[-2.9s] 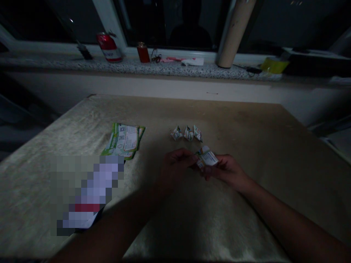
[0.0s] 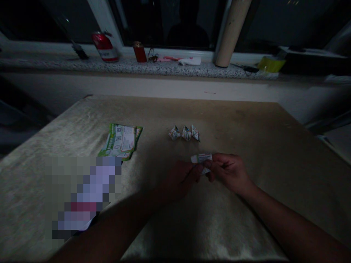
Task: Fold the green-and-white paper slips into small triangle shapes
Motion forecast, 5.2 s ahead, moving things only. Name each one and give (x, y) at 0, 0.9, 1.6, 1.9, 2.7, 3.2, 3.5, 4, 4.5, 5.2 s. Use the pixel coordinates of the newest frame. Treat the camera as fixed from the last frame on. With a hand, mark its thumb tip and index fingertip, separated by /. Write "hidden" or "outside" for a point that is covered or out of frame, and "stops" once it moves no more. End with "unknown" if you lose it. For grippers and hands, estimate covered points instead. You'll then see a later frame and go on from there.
green-and-white paper slip: (202, 161) (207, 164) (204, 164) (201, 159) (201, 158) (201, 167) (201, 168) (199, 174) (198, 169) (196, 169)
left hand: (203, 166)/(203, 183) (207, 170)/(204, 185) (206, 171)/(211, 184) (200, 165)/(193, 181) (201, 164)/(202, 180) (197, 160)/(193, 174) (198, 163)/(191, 176) (199, 164)/(196, 173) (195, 164)/(193, 160) (199, 176)/(195, 165)
right hand: (205, 163)/(204, 172) (208, 159)/(203, 163) (204, 164)/(202, 170) (210, 164)/(216, 181) (206, 163)/(207, 178) (205, 168)/(211, 184) (205, 169)/(211, 185) (202, 173)/(212, 188) (201, 166)/(206, 169) (202, 169)/(203, 169)

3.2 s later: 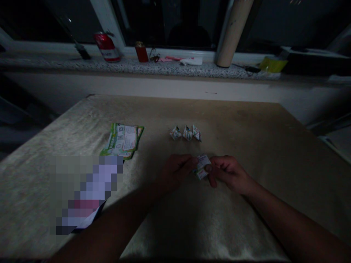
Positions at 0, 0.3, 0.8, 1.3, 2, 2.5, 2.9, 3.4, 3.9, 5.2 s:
green-and-white paper slip: (202, 167) (202, 168) (200, 174) (199, 169) stops
left hand: (198, 160)/(194, 174) (199, 163)/(192, 176) (200, 164)/(197, 173) (196, 163)/(194, 159) (200, 176)/(196, 165) (200, 180)/(196, 163) (199, 179)/(196, 162) (199, 179)/(196, 162) (199, 179)/(196, 162) (191, 170)/(190, 165)
right hand: (207, 168)/(212, 183) (206, 169)/(212, 185) (203, 172)/(213, 188) (202, 166)/(206, 169) (203, 168)/(204, 169) (202, 175)/(209, 171) (206, 168)/(213, 166) (206, 165)/(214, 164) (205, 164)/(213, 163) (200, 175)/(194, 163)

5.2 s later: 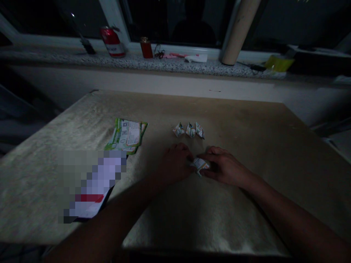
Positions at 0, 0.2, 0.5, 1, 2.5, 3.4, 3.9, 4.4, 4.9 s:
left hand: (193, 167)/(192, 162) (189, 162)/(190, 162) (193, 159)/(191, 158) (197, 171)/(197, 160) (193, 160)/(190, 164) (193, 161)/(189, 161) (194, 160)/(190, 161) (195, 162)/(198, 158) (194, 162)/(197, 159)
right hand: (202, 172)/(196, 160) (202, 172)/(197, 159) (202, 172)/(197, 159) (205, 173)/(200, 157) (206, 160)/(206, 164) (205, 159)/(207, 163) (205, 159)/(208, 164) (205, 160)/(207, 163) (201, 159)/(208, 163)

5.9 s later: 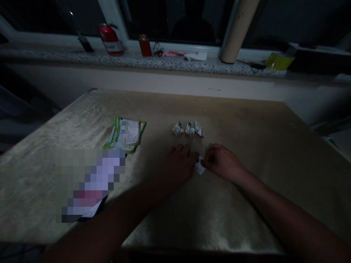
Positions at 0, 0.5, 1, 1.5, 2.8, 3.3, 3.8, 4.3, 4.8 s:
left hand: (194, 162)/(197, 157) (194, 162)/(197, 157) (194, 162)/(197, 157) (194, 162)/(198, 157) (188, 163)/(182, 164) (193, 163)/(191, 163) (196, 164)/(193, 163) stops
right hand: (204, 161)/(206, 164) (207, 161)/(209, 166) (208, 162)/(212, 166) (210, 159)/(207, 160) (204, 162)/(196, 157) (204, 164)/(198, 156) (202, 159)/(197, 159) (203, 157)/(202, 155) (204, 164)/(199, 162)

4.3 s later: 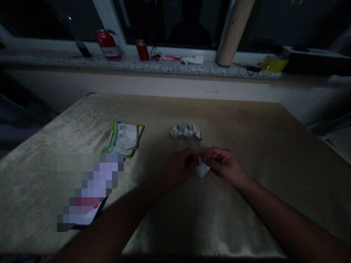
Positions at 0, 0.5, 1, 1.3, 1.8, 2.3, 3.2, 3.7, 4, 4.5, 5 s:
left hand: (195, 164)/(195, 165) (193, 167)/(193, 165) (196, 171)/(197, 162) (194, 175)/(195, 172) (192, 176)/(192, 169) (190, 173)/(189, 173) (192, 167)/(189, 169) (192, 167)/(187, 168) (192, 167)/(187, 168) (193, 167)/(188, 168) (195, 162)/(188, 165)
right hand: (202, 160)/(201, 158) (202, 167)/(197, 165) (202, 161)/(200, 161) (203, 165)/(196, 163) (204, 178)/(201, 173) (204, 175)/(203, 175) (202, 167)/(204, 171) (202, 165)/(206, 171) (202, 165)/(205, 170) (199, 168)/(205, 171) (199, 168)/(205, 171)

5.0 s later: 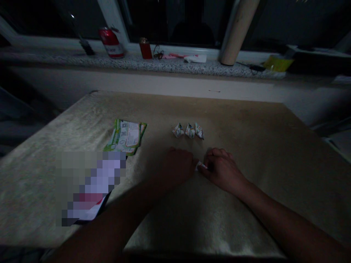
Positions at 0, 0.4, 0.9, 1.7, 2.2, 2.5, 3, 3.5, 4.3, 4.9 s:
left hand: (197, 161)/(189, 164) (196, 161)/(196, 162) (197, 161)/(196, 162) (196, 160)/(197, 162) (197, 160)/(196, 162) (197, 160)/(197, 162) (196, 160)/(197, 162) (197, 160)/(197, 162) (197, 167)/(189, 167) (189, 169)/(185, 170)
right hand: (200, 167)/(206, 170) (201, 167)/(206, 170) (203, 167)/(207, 170) (205, 168)/(209, 171) (209, 167)/(210, 169) (210, 166)/(209, 169) (207, 167)/(206, 169) (200, 170)/(198, 167) (201, 169)/(195, 164) (201, 169)/(195, 163)

